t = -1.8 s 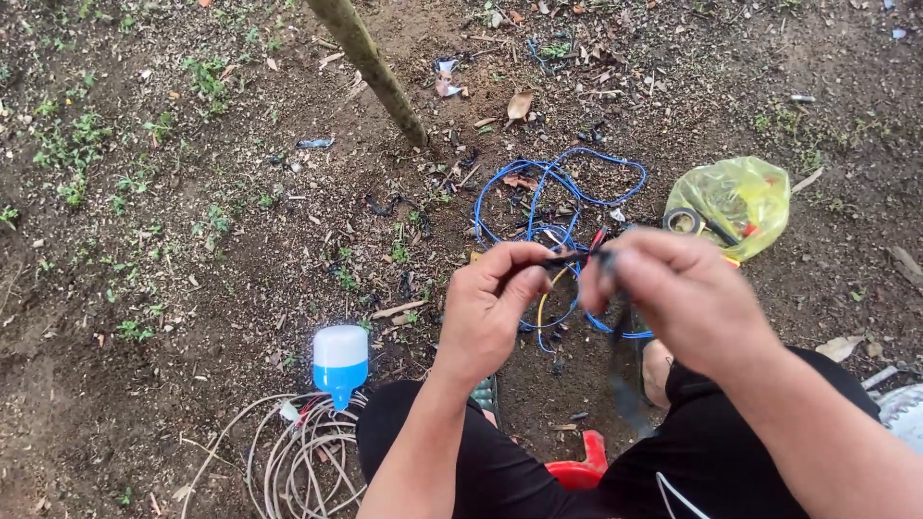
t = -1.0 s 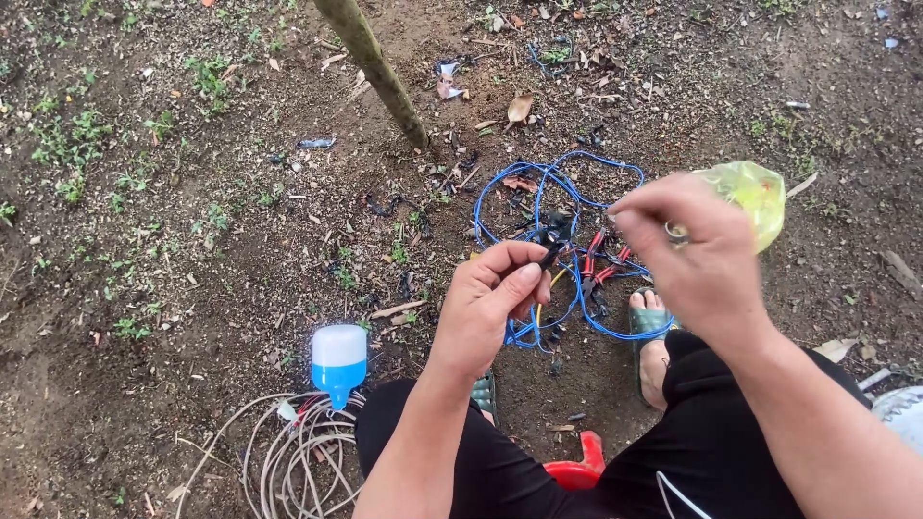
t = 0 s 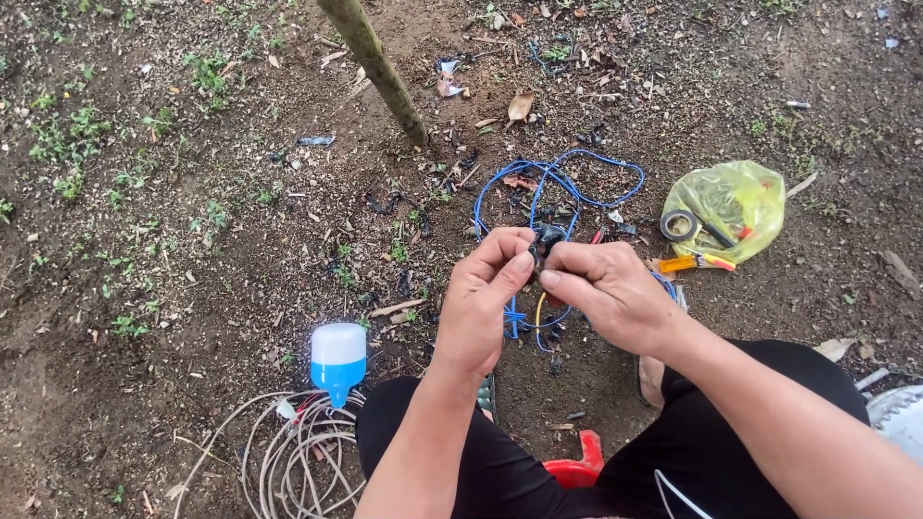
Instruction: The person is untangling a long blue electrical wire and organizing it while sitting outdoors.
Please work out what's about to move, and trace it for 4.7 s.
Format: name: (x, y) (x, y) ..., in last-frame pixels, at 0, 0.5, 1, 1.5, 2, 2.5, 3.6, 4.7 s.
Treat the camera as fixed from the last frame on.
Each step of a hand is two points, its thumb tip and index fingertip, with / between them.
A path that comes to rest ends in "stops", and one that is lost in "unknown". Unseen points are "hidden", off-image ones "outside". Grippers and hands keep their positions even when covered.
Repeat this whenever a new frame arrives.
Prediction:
long blue electrical wire: (545, 231) (543, 238) (557, 236) (565, 255) (546, 250) (550, 240) (541, 250) (559, 248)
strip of black electrical tape: (545, 242) (510, 238) (577, 263) (624, 277) (571, 286) (567, 281) (541, 253) (586, 257)
left hand: (524, 253)/(530, 265) (497, 241)/(503, 242) (550, 304)/(561, 303) (548, 286)/(552, 250) (545, 273)/(554, 276) (551, 295)/(567, 311) (493, 232)/(505, 233) (562, 292)/(561, 324)
right hand: (541, 271)/(555, 298) (568, 250)/(578, 279) (603, 228)/(619, 250) (651, 248)/(658, 255) (574, 265)/(559, 250) (567, 266)/(572, 271) (570, 258)/(563, 263) (599, 220)/(603, 231)

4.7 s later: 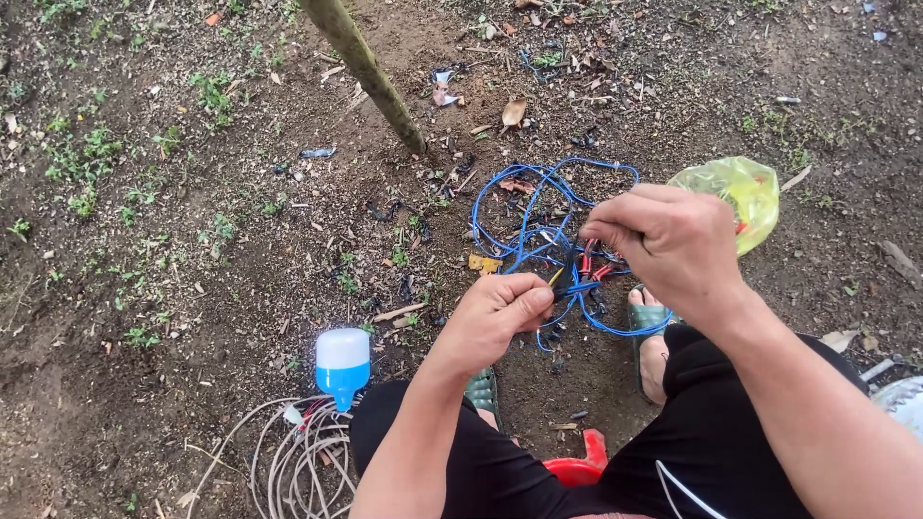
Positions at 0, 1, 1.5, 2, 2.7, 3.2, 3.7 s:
long blue electrical wire: (548, 245) (536, 245) (543, 247) (539, 250) (529, 246) (524, 247) (520, 248)
strip of black electrical tape: (574, 252) (533, 253) (591, 249) (572, 235) (831, 121) hidden hidden
left hand: (552, 287)/(552, 318) (486, 259)/(503, 231) (540, 322)/(566, 281) (493, 242)/(508, 261) (454, 265)/(473, 278) (456, 257)/(463, 242) (496, 265)/(500, 248)
right hand: (584, 216)/(589, 227) (573, 254)/(573, 264) (606, 218)/(605, 216) (597, 234)/(614, 238) (843, 88)/(839, 95) (649, 220)/(642, 221) (570, 256)/(553, 223)

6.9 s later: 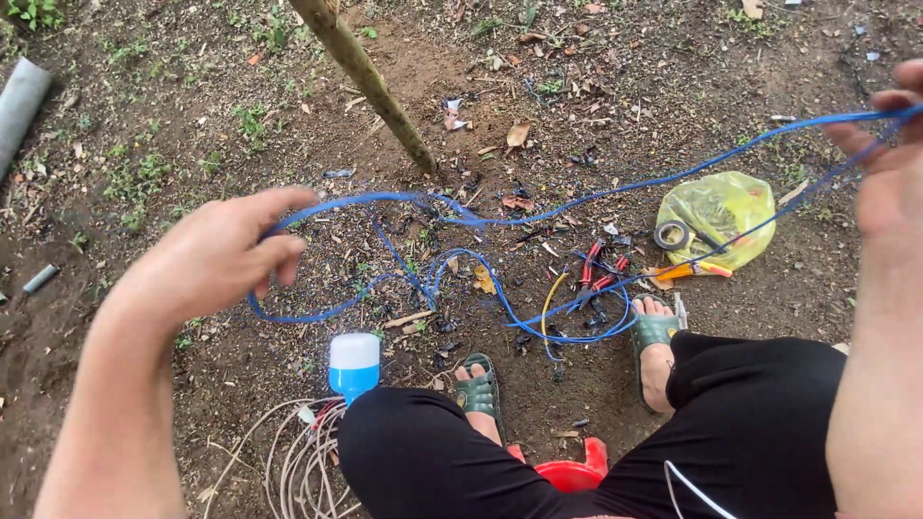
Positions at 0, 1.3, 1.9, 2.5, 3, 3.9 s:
long blue electrical wire: (469, 219) (485, 259) (491, 273) (489, 248) (445, 233) (446, 285)
left hand: (301, 245)/(324, 202) (249, 228)/(247, 206) (474, 239)/(491, 219) (436, 212)/(451, 221) (20, 215)/(103, 188) (368, 204)/(388, 163)
right hand: outside/(908, 74) (592, 198)/(571, 221) (546, 253)/(528, 272) (625, 188)/(610, 203) (638, 161)/(623, 175) (521, 315)/(512, 328)

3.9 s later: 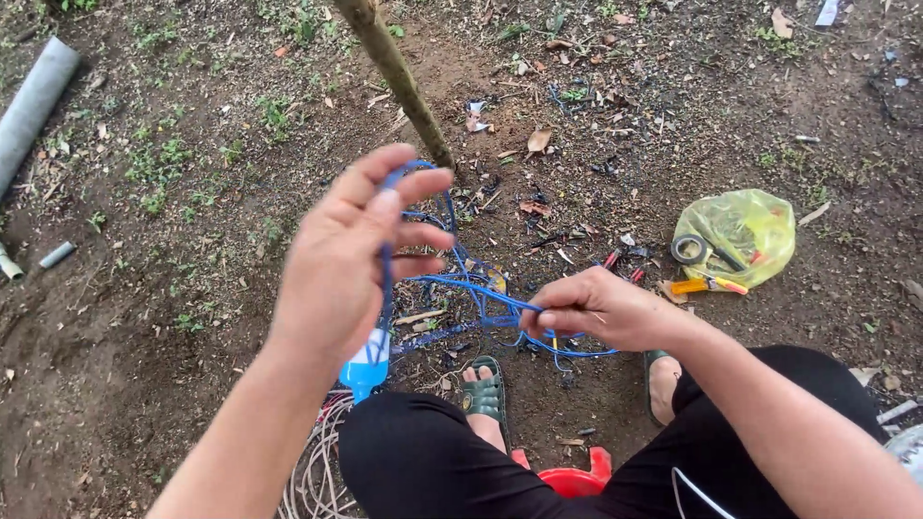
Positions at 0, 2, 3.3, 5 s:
long blue electrical wire: (469, 285) (537, 258) (497, 109) (458, 230)
left hand: (402, 202)/(423, 163) (277, 298)/(278, 283) (122, 56)/(137, 54) unknown
right hand: (538, 319)/(528, 332) (738, 226)/(731, 195) (819, 128)/(855, 84) (802, 139)/(795, 151)

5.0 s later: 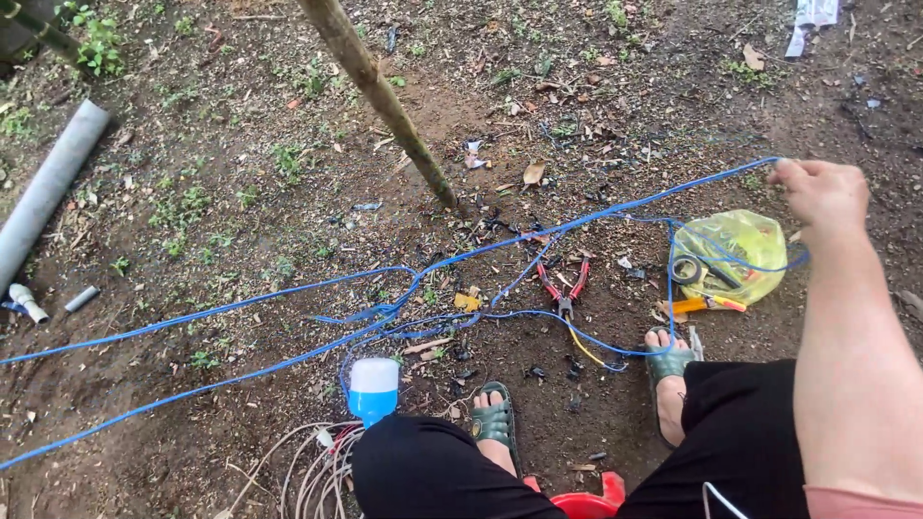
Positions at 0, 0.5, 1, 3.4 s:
long blue electrical wire: (461, 259) (476, 312) (464, 317) (421, 221)
right hand: (779, 162)/(775, 173) (874, 168)/(864, 174) (671, 190)/(653, 175) (820, 114)/(809, 108)

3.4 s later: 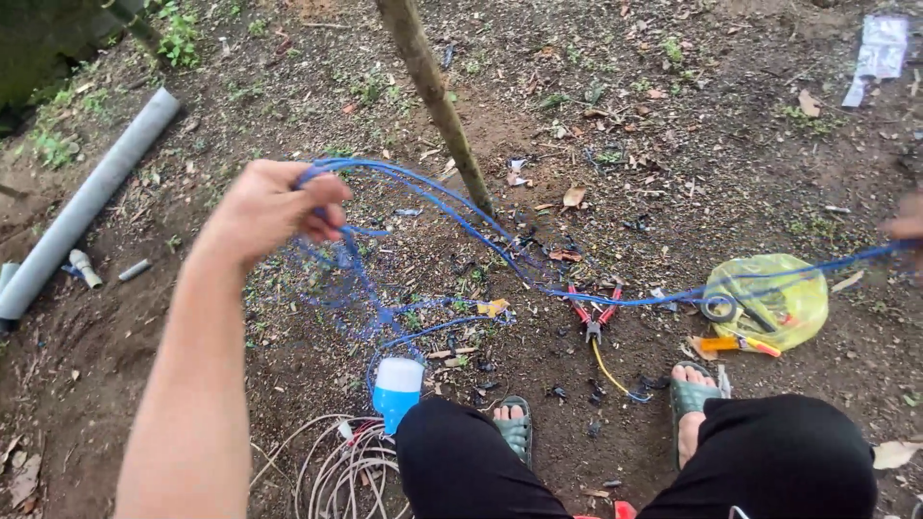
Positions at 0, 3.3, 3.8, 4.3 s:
long blue electrical wire: (476, 238) hidden hidden (478, 333)

